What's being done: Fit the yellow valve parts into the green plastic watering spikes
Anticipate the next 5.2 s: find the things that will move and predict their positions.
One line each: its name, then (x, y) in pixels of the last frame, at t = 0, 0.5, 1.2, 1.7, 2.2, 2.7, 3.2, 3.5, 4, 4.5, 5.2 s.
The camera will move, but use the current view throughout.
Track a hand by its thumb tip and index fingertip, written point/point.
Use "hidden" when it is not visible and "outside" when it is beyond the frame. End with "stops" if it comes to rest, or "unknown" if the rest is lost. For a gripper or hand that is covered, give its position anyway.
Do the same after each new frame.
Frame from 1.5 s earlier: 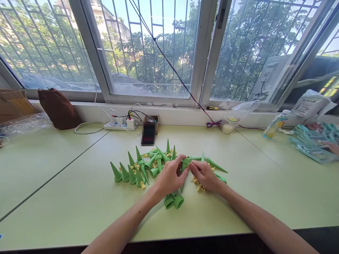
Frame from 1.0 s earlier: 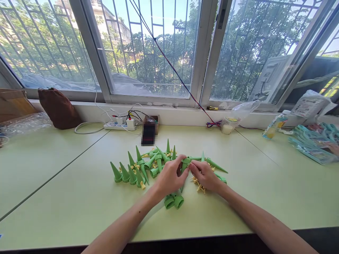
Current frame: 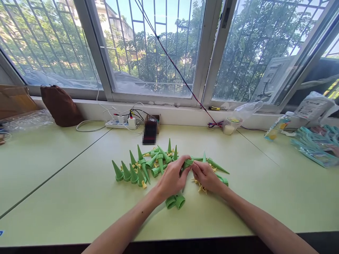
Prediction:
left hand: (189, 168)/(192, 161) (190, 167)/(190, 163) (188, 162)/(185, 158) (190, 164)/(187, 158) (192, 168)/(190, 161) (191, 169)/(190, 163) (189, 162)/(184, 158) (189, 164)/(186, 159) (190, 165)/(189, 161) (190, 165)/(188, 160) (188, 161)/(186, 157)
right hand: (192, 164)/(197, 175) (193, 163)/(197, 175) (190, 166)/(190, 164) (192, 165)/(192, 167) (194, 163)/(201, 172) (194, 161)/(200, 171) (190, 165)/(188, 162) (190, 165)/(189, 165) (192, 162)/(194, 171) (192, 161)/(196, 171) (191, 164)/(191, 164)

